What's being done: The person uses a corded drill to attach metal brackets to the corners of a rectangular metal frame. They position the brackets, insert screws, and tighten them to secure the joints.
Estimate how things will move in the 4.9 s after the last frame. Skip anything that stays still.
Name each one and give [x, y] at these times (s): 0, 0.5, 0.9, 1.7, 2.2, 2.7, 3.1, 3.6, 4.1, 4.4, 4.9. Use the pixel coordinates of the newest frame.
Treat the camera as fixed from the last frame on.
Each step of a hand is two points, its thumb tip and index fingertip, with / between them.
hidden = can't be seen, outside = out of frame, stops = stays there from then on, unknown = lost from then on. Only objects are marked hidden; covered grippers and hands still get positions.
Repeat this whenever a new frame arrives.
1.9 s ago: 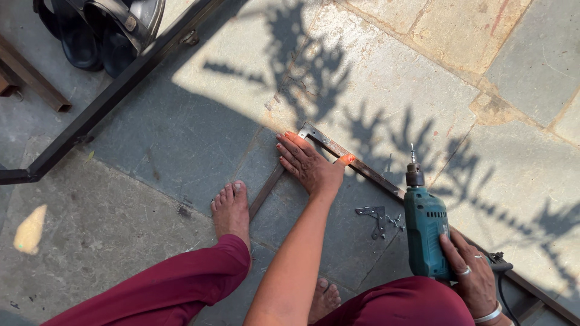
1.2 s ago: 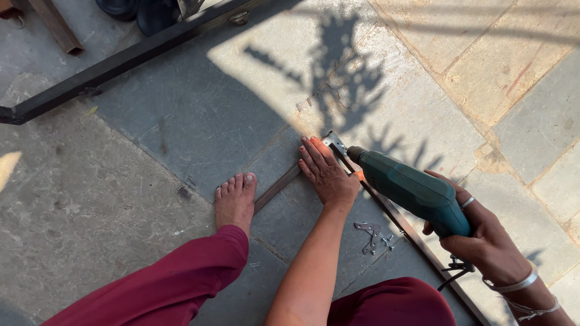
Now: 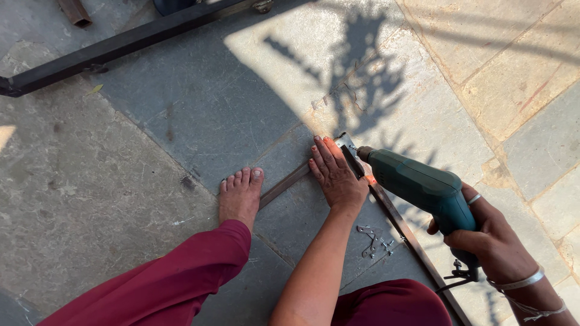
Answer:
teal corded drill: [419, 185] [414, 177] [413, 182] [409, 185] [405, 181] [401, 176] [465, 239] [456, 278] [447, 290] [442, 290] [453, 293]
right hand: [454, 240]/[441, 183] [420, 204]/[438, 156] [431, 212]/[434, 161] [434, 218]/[427, 166] [436, 212]/[423, 162] [418, 204]/[412, 156] [470, 280]/[492, 233] [462, 314]/[482, 279] [454, 325]/[471, 298] [448, 324]/[463, 298] outside/[476, 309]

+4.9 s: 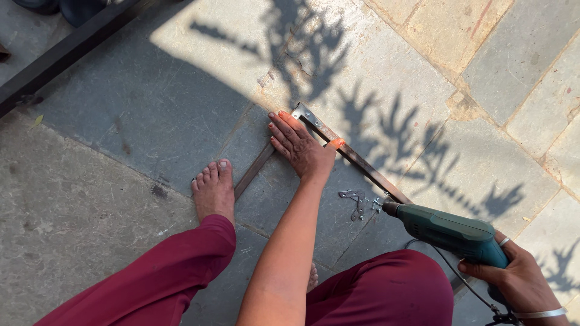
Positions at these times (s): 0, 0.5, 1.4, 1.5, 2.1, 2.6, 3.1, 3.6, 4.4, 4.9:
teal corded drill: [449, 234] [472, 226] [475, 214] [477, 214] [467, 208] [447, 216] [462, 220] [418, 198] [354, 204] [348, 203]
small silver screw: [375, 201] [368, 180] [364, 163] [365, 161] [361, 156] [359, 152] [373, 150] [325, 167] [285, 185] [296, 159]
left hand: [338, 140]/[280, 116] [336, 131]/[284, 111] [352, 146]/[358, 146] [352, 144]/[359, 146] [357, 149]/[363, 151] [356, 147]/[369, 155] [315, 128]/[297, 111] [302, 127]/[292, 109] stops
right hand: [462, 269]/[474, 243] [485, 265]/[497, 233] [477, 254]/[489, 225] [479, 253]/[490, 223] [470, 246]/[479, 215] [458, 252]/[472, 207] [472, 254]/[486, 210] [431, 229]/[428, 206] [360, 223]/[361, 209] [376, 187]/[383, 182]

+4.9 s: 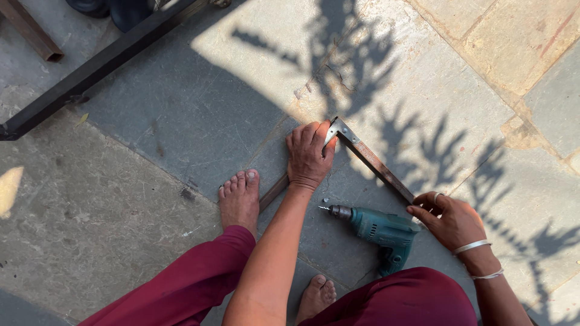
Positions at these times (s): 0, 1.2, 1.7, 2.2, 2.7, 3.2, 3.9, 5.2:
silver L-shaped bracket: [337, 126] [341, 126] [339, 126] [330, 135] [330, 133] [330, 134] [333, 132] [338, 128]
left hand: [336, 141]/[328, 122] [337, 140]/[332, 123] [337, 139]/[332, 123] [333, 143]/[323, 131] [330, 143]/[324, 136] [331, 147]/[321, 135] [332, 145]/[322, 143] [332, 143]/[324, 142]
right hand: [411, 210]/[418, 205] [349, 142]/[344, 118] [337, 130]/[343, 118] [336, 131]/[340, 128] [339, 130]/[337, 129] [336, 132]/[338, 130] [339, 132]/[343, 126] [314, 210]/[308, 207]

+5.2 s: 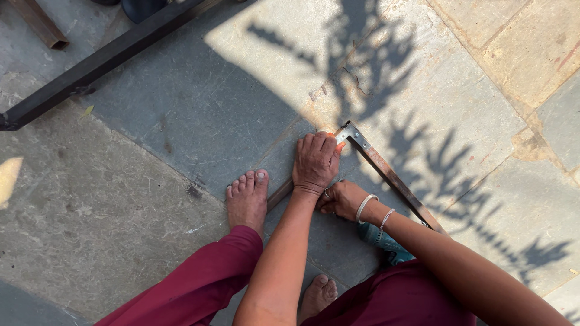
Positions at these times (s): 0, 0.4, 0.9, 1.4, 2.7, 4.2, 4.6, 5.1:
teal corded drill: [384, 241] [384, 241] [384, 241] [388, 233] [454, 173] [381, 184] [383, 185] [384, 191]
silver L-shaped bracket: [349, 130] [349, 131] [348, 130] [338, 127] [352, 127] [354, 133] [342, 139] [340, 144]
small silver screw: [346, 188] [346, 188] [346, 188] [346, 188] [356, 131] [342, 136] [340, 140] [338, 144]
right hand: [320, 211]/[314, 207] [321, 212]/[316, 210] [394, 200]/[391, 194] [386, 246]/[396, 231] [477, 212]/[492, 172] [413, 231]/[421, 171] [391, 244]/[398, 179] [403, 252]/[399, 187]

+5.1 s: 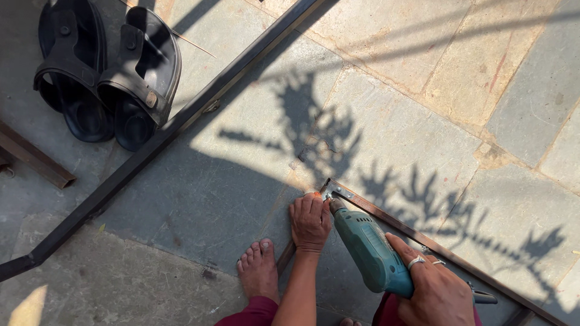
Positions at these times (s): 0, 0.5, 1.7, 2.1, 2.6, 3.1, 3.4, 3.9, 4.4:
teal corded drill: [372, 250] [368, 245] [368, 242] [369, 227] [368, 225] [476, 272] [491, 288] [492, 298] [458, 279]
left hand: [328, 200]/[321, 202] [326, 200]/[321, 199] [327, 200]/[322, 200] [329, 199]/[323, 198] [326, 194]/[320, 192] [327, 193]/[313, 185] [374, 243]/[386, 235] [411, 259]/[407, 258] [362, 209]/[360, 208]
right hand: [409, 287]/[389, 227] [403, 272]/[384, 222] [399, 267]/[379, 218] [409, 247]/[380, 203] [399, 243]/[374, 202] [483, 314]/[501, 265] outside/[518, 291] outside/[520, 300] [463, 314]/[480, 275]

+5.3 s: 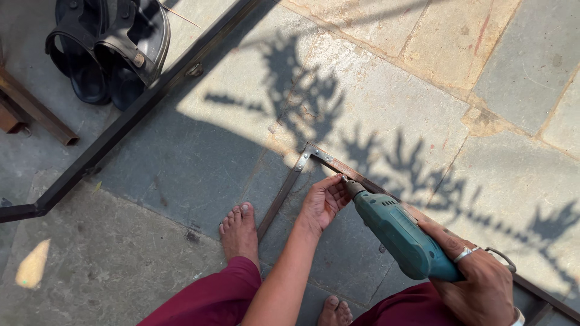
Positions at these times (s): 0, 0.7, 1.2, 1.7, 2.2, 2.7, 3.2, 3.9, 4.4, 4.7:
teal corded drill: [402, 235] [387, 210] [388, 210] [387, 205] [384, 205] [371, 193] [368, 194] [366, 197] [370, 191] [373, 192]
small silver screw: [343, 177] [331, 164] [332, 164] [332, 162] [333, 164] [326, 162] [326, 161] [326, 163] [329, 162] [334, 164]
left hand: [337, 175]/[342, 177] [326, 164]/[331, 166] [327, 168]/[333, 166] [327, 172]/[333, 164] [322, 173]/[329, 166] [248, 216]/[246, 202] [251, 220]/[249, 208] [116, 191]/[93, 172] [398, 197]/[399, 173] [410, 209]/[399, 193]
right hand: [421, 266]/[426, 221] [401, 244]/[407, 199] [403, 243]/[409, 199] [401, 236]/[409, 193] [395, 235]/[403, 191] [388, 219]/[388, 177] [389, 223]/[385, 174] [394, 227]/[384, 178] [401, 225]/[406, 192] [421, 234]/[429, 216]

